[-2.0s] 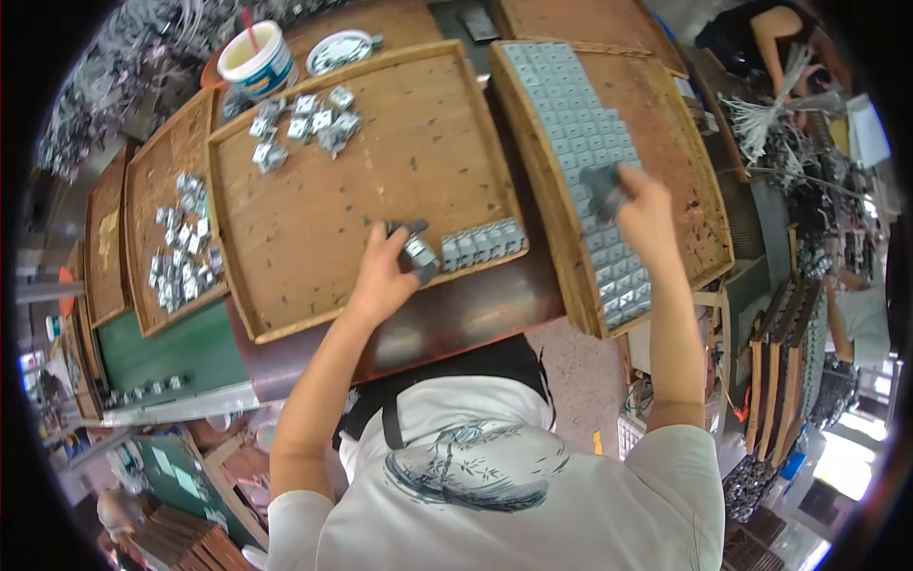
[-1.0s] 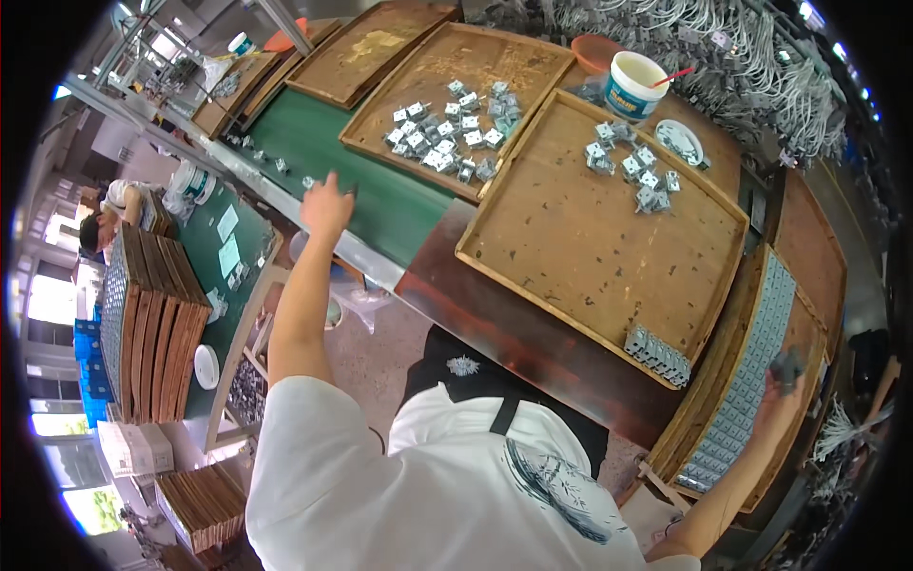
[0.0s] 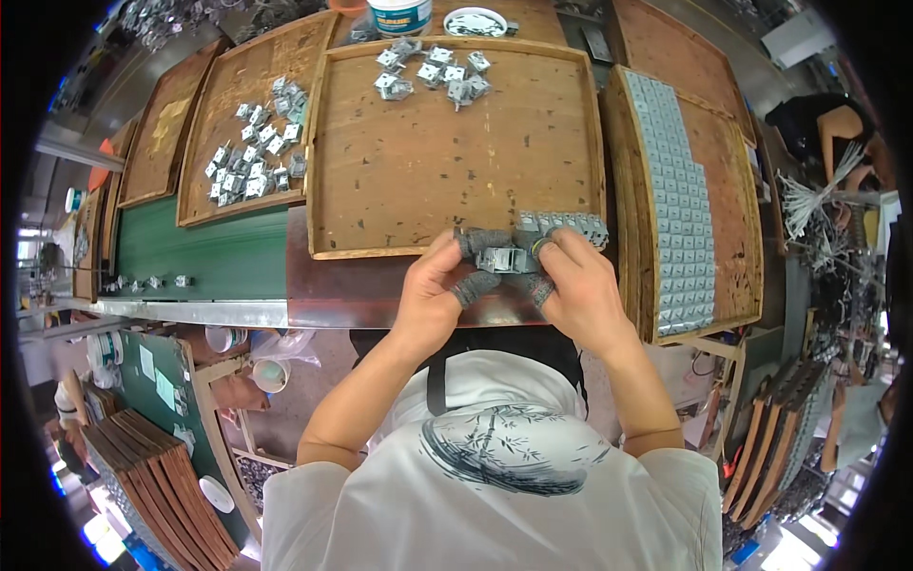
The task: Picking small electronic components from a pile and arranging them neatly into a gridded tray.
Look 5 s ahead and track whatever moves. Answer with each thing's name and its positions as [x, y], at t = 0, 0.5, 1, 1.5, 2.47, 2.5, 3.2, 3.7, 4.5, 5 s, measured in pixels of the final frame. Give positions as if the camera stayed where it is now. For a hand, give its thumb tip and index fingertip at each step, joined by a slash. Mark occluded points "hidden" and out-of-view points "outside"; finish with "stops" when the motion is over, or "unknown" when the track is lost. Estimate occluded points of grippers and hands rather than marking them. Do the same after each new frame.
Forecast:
small metal component: [495, 260] [517, 255] [532, 270] [531, 277] [513, 226] stops
small metal component: [183, 281] [183, 281] [183, 281] [183, 281] [183, 281] [183, 281] [230, 246] [442, 261] [502, 253] [536, 268]
grey metal cover: [521, 261] [528, 259] [541, 273] [542, 279] hidden hidden hidden hidden hidden hidden
grey metal cover: hidden hidden hidden hidden [725, 172] [735, 177] [581, 202] [487, 258] [505, 260] [527, 276]
left hand: [496, 282]/[498, 242] [503, 283]/[503, 233] [542, 286]/[545, 229] [538, 298]/[549, 242] [436, 227]/[436, 204] [411, 221]/[408, 199] [239, 254]/[234, 231] [457, 277]/[456, 235] [494, 281]/[493, 224] [516, 299]/[529, 248]
right hand: [536, 276]/[541, 256] [530, 276]/[545, 257] [523, 296]/[559, 260] [538, 299]/[559, 278] [722, 160]/[722, 158] [732, 162]/[734, 156] [570, 209]/[573, 182] [498, 276]/[507, 249] [520, 278]/[524, 257] [521, 295]/[525, 271]

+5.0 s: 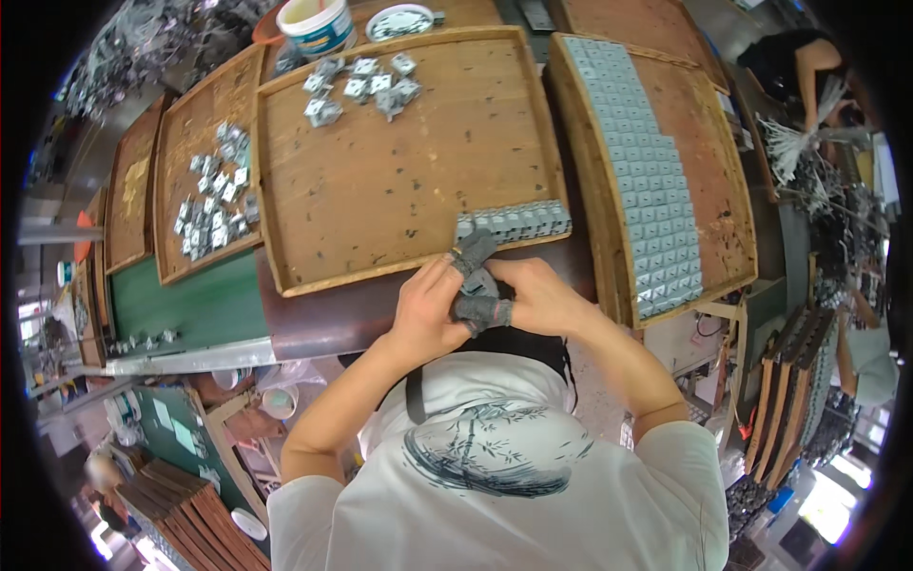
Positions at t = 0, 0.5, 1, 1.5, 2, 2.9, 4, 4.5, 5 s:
small metal component: [478, 283] [445, 229] stops
small metal component: [388, 103] [388, 103] [388, 103] [374, 131] [405, 217] [461, 260] [400, 233] [428, 238] [432, 236]
small metal component: [405, 91] [405, 91] [405, 91] [396, 114] [416, 122] stops
grey metal cover: hidden [672, 149] [667, 143] [662, 142] [640, 155] [482, 256] hidden hidden hidden
grey metal cover: hidden hidden hidden hidden hidden hidden hidden [670, 157] [708, 154]
left hand: [475, 308]/[477, 257] [427, 243]/[441, 216] [417, 156]/[400, 136] [385, 134]/[371, 129] [405, 220]/[410, 201] [467, 279]/[467, 235] [396, 247]/[403, 208] [418, 254]/[426, 228] [421, 250]/[440, 221]
right hand: [478, 305]/[482, 278] [678, 150]/[677, 147] [669, 143]/[660, 135] [660, 141]/[652, 138] [642, 150]/[637, 132] [498, 267]/[502, 252] [584, 194]/[597, 189] [673, 158]/[667, 154] [706, 154]/[705, 147]

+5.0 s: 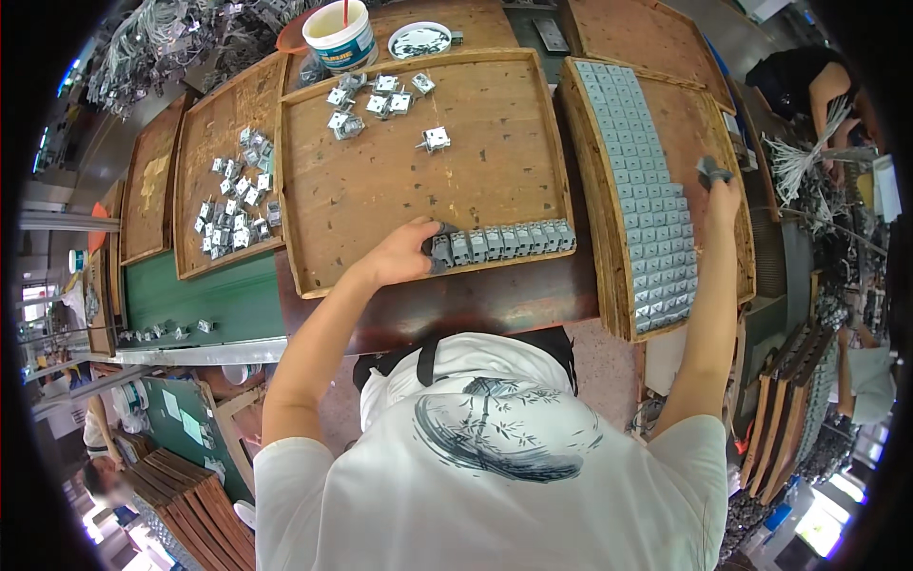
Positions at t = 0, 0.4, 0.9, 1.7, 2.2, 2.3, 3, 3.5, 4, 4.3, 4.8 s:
small metal component: [435, 140] [435, 140] [432, 158] [453, 287] [472, 271] [474, 262] [459, 269] [428, 251] stops
small metal component: [205, 327] [205, 327] [205, 327] [205, 327] [205, 327] [205, 327] [205, 327] [205, 327] [205, 327] [226, 325] [313, 290]
grey metal cover: [709, 171] [688, 191] [619, 225] [486, 282] [488, 270] [484, 261] hidden hidden hidden hidden hidden
grey metal cover: hidden hidden hidden hidden hidden hidden hidden [682, 185] [717, 180] [646, 187] [468, 249]
left hand: [433, 262]/[451, 235] [436, 246]/[446, 217] [441, 166]/[435, 150] [460, 301]/[461, 265] [475, 291]/[479, 255] [476, 293]/[477, 246] [462, 285]/[456, 243] [426, 266]/[436, 238] [300, 279]/[286, 256] [234, 323]/[229, 318] [333, 286]/[325, 264]
right hand: [707, 171]/[706, 163] [690, 186]/[691, 170] [605, 227]/[611, 205] [496, 298]/[505, 279] [506, 287]/[509, 275] [505, 278]/[504, 264] [533, 256]/[541, 236] [682, 183]/[676, 177] [714, 172]/[712, 167] [642, 185]/[642, 166] [461, 254]/[458, 233]

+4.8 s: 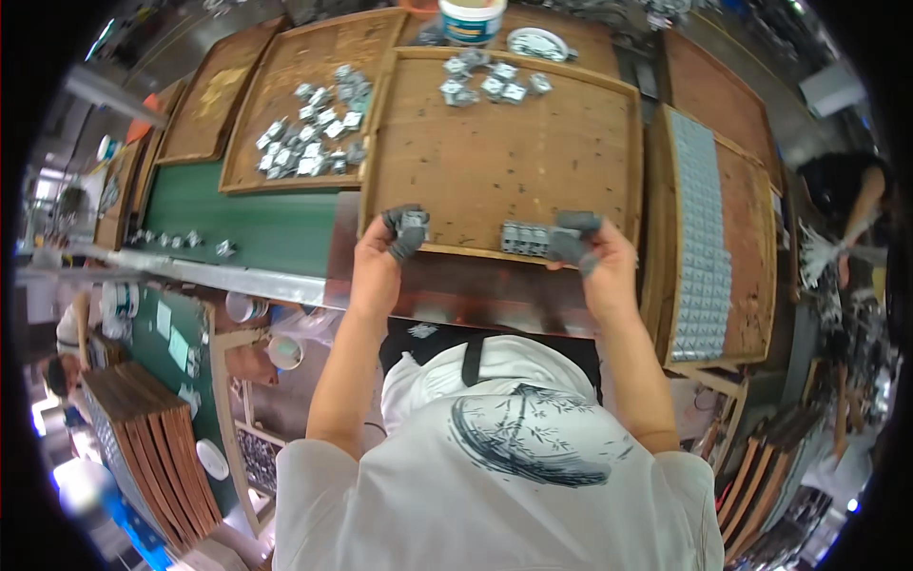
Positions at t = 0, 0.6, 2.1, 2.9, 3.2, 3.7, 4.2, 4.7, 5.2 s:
small metal component: [412, 223] [554, 291] [477, 225] [497, 234] stops
small metal component: hidden [472, 97] [472, 97] [466, 104] [478, 157] [493, 221] [506, 260] [526, 255] [553, 283]
grey metal cover: [569, 237] [561, 291] hidden hidden hidden hidden hidden hidden hidden
grey metal cover: hidden hidden [731, 257] [751, 264] [700, 259] [592, 241] [531, 274] [529, 259] [543, 290]
left hand: [415, 232]/[412, 209] [535, 298]/[544, 261] [462, 238]/[471, 213] [453, 117]/[456, 96] [481, 165]/[476, 149] [488, 218]/[503, 195] [507, 283]/[509, 250] [517, 302]/[516, 259] [533, 315]/[557, 259]
right hand: [563, 239]/[564, 220] [566, 302]/[587, 292] [734, 258]/[738, 250] [756, 254]/[752, 253] [705, 253]/[703, 239] [581, 248]/[583, 232] [537, 290]/[551, 269] [543, 278]/[545, 261] [534, 310]/[547, 291]

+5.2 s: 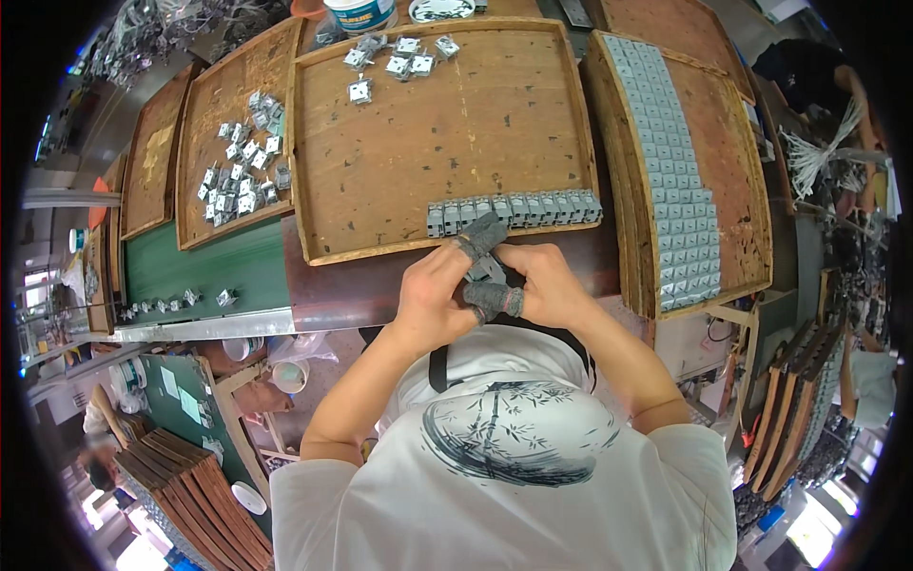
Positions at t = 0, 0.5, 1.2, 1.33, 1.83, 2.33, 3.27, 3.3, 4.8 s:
small metal component: [484, 267] [384, 222] [417, 224] stops
small metal component: [225, 297] [225, 297] [268, 281] [280, 277] [348, 256] [466, 258] [486, 265] [475, 267] [398, 229]
small metal component: [359, 91] [359, 91] [359, 91] [359, 91] [359, 91] [359, 91] [359, 91] [359, 91] [378, 130]
grey metal cover: hidden hidden [732, 197] [700, 186] [480, 245] [489, 253] hidden hidden hidden
left hand: [485, 299]/[491, 235] [384, 234]/[386, 204] [243, 260]/[224, 254] [229, 287]/[215, 287] [369, 263]/[357, 227] [472, 274]/[473, 238] [471, 289]/[475, 243] [461, 280]/[465, 241] [388, 141]/[378, 127]
right hand: [482, 295]/[495, 269] [714, 194]/[719, 187] [735, 192]/[735, 181] [701, 184]/[700, 166] [479, 253]/[477, 236] [504, 267]/[508, 249] [511, 281]/[525, 254] [522, 271]/[536, 244] [582, 196]/[579, 181]

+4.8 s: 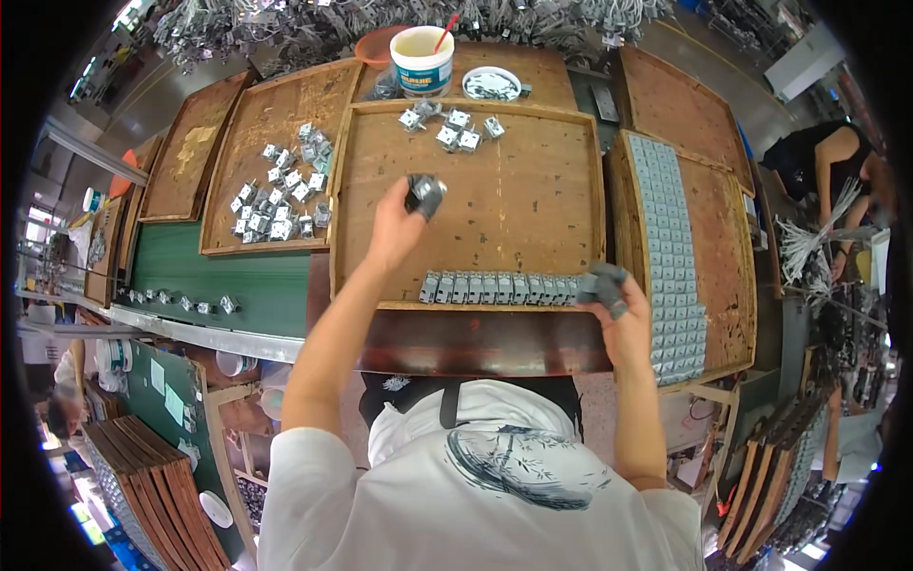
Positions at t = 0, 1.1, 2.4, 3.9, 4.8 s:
small metal component: [427, 193] [499, 326] [420, 283] stops
small metal component: [228, 304] [228, 304] [228, 304] [503, 318] [388, 286]
grey metal cover: [598, 285] [511, 328] hidden hidden hidden
grey metal cover: hidden hidden [709, 304] [517, 319] hidden
left hand: [431, 203]/[424, 188] [493, 354]/[500, 311] [401, 293]/[420, 269] [496, 343]/[507, 300] [407, 297]/[413, 257]
right hand: [596, 283]/[596, 269] [521, 339]/[526, 327] [708, 307]/[704, 297] [528, 333]/[534, 316] [644, 305]/[655, 298]

